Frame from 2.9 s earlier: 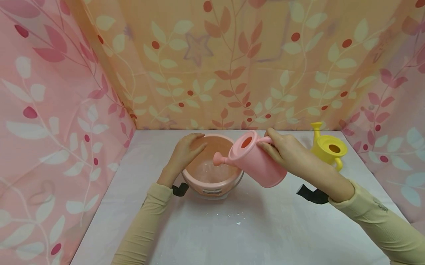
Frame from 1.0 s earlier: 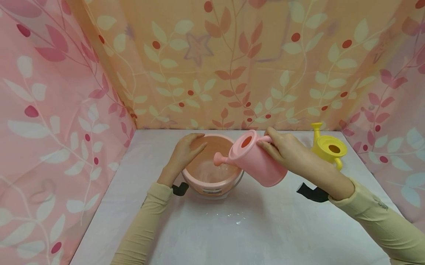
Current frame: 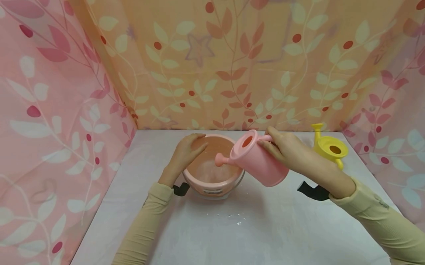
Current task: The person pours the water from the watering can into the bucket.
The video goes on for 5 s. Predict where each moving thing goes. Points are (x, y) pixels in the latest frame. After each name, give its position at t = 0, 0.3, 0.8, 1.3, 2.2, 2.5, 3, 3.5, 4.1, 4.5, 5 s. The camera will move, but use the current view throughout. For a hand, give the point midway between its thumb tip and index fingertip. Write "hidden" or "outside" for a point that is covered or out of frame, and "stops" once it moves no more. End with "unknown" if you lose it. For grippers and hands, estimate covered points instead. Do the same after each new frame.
right hand: (265, 146) (265, 145) (263, 145) (262, 145) (260, 144) (261, 143) (260, 143) (259, 143) (252, 138) (253, 141) (255, 141)

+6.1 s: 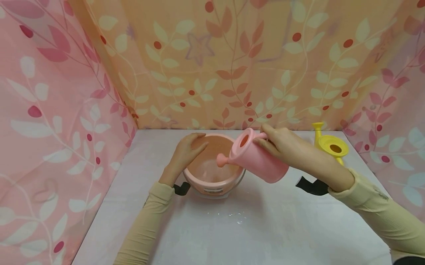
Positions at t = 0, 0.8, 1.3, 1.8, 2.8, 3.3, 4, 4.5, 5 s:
pink watering can: (260, 156) (264, 156) (269, 155) (274, 155) (283, 156) (286, 156) (289, 158) stops
right hand: (260, 142) (265, 142) (271, 142) (276, 143) (288, 144) (294, 144) (302, 146) (305, 147) (308, 149)

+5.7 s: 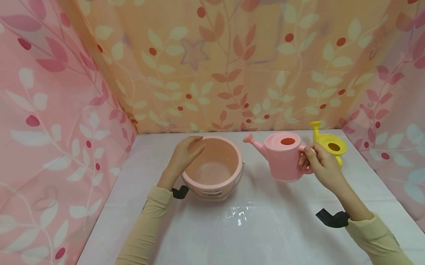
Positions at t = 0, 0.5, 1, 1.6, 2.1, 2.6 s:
pink watering can: (284, 157) (284, 155) (287, 155) (292, 154) (296, 154) hidden
right hand: (303, 153) (302, 155) (304, 158) (304, 159) (307, 161) unknown

